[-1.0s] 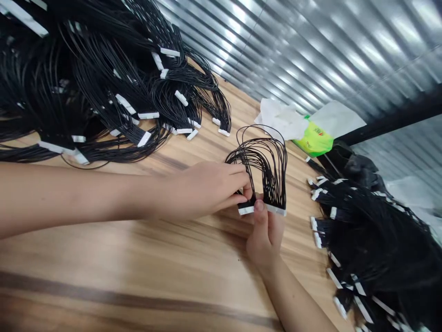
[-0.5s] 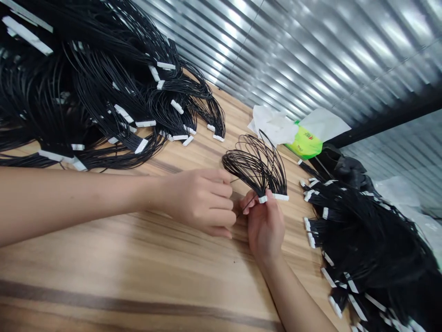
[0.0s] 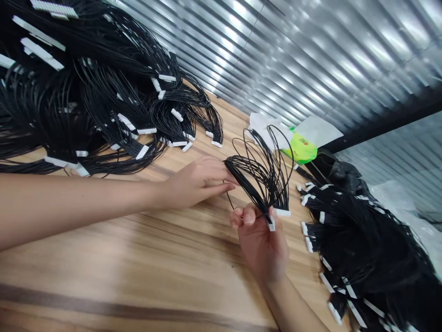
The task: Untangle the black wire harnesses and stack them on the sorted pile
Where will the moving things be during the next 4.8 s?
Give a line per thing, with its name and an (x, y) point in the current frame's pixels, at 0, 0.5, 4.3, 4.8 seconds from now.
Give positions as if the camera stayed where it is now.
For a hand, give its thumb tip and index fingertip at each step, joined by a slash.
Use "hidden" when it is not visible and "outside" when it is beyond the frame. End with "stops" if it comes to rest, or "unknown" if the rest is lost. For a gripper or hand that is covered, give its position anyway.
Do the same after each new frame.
black wire harness with white connectors: (259, 172) (245, 179) (189, 199) (193, 197)
left hand: (234, 188)/(239, 191) (229, 175)/(241, 163) unknown
right hand: (273, 205)/(257, 218) (260, 220)/(237, 236) (227, 219)/(208, 220) (227, 224)/(205, 229)

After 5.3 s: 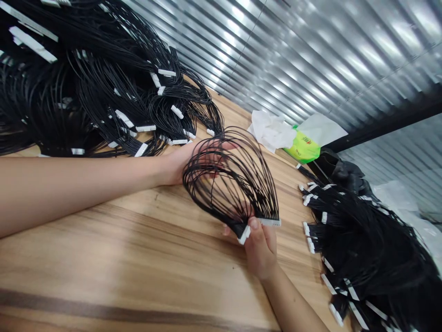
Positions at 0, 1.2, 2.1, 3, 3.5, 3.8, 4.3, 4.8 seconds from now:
black wire harness with white connectors: (230, 179) (261, 169) (242, 173) (255, 170) (197, 201) (206, 194) (218, 194) (222, 192)
left hand: (220, 136)/(234, 152) (229, 173)/(233, 179) (227, 154)/(240, 154) (227, 165)/(243, 145) (229, 176)/(234, 181) unknown
right hand: (250, 215)/(234, 217) (263, 214)/(256, 208) (254, 217)/(233, 239) (284, 203)/(282, 236) (244, 224)/(240, 255) (252, 214)/(237, 251) (264, 210)/(262, 242) (266, 214)/(271, 247)

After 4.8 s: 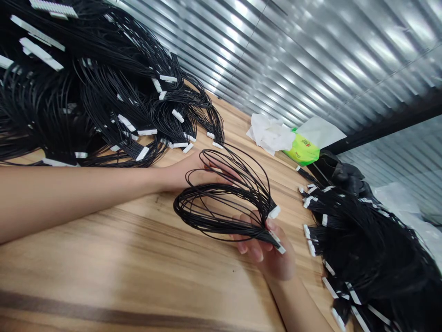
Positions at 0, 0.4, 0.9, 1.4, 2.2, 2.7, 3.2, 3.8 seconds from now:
black wire harness with white connectors: (222, 195) (200, 207) (196, 206) (218, 195) (235, 166) (244, 164) (234, 169) (254, 174)
left hand: (233, 181)/(240, 180) (232, 195)/(239, 198) (228, 197)/(232, 201) unknown
right hand: (266, 216)/(271, 250) (243, 225)/(237, 252) (231, 231)/(219, 243) (251, 219)/(236, 230) (236, 208)/(214, 215) (236, 220)/(208, 219) (234, 222)/(208, 236) (255, 216)/(237, 233)

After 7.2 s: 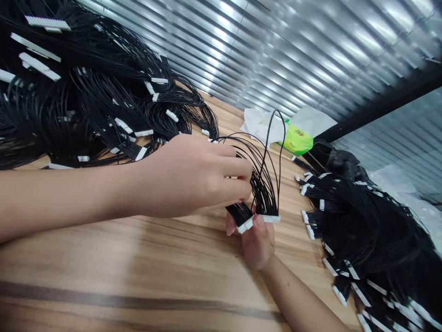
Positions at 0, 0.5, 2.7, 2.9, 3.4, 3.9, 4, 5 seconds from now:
black wire harness with white connectors: (256, 172) (253, 170) (238, 175) (239, 170) (249, 170) (245, 171) (243, 170) (238, 189)
left hand: (239, 190)/(239, 194) (240, 209)/(230, 207) (215, 137)/(251, 118) (217, 120)/(258, 87) (234, 204)/(234, 206) (234, 204)/(221, 190) (228, 207)/(213, 189) unknown
right hand: (256, 213)/(230, 215) (251, 216)/(228, 228) (250, 214)/(236, 211) (250, 213)/(240, 213) (250, 210)/(233, 209) (248, 208)/(236, 216) (248, 207)/(237, 217) (247, 217)/(231, 222)

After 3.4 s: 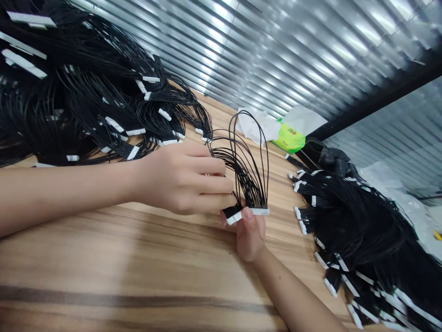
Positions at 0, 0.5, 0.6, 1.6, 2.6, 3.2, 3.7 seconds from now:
black wire harness with white connectors: (240, 168) (237, 169) (235, 168) (231, 187) (239, 173) stops
left hand: (224, 200)/(226, 203) (225, 201)/(213, 188) (219, 203)/(204, 186) unknown
right hand: (243, 206)/(226, 206) (240, 204)/(229, 213) (240, 204)/(229, 214) (239, 214)/(224, 220) (239, 215)/(222, 213) (240, 214)/(219, 217) (244, 212)/(229, 209)

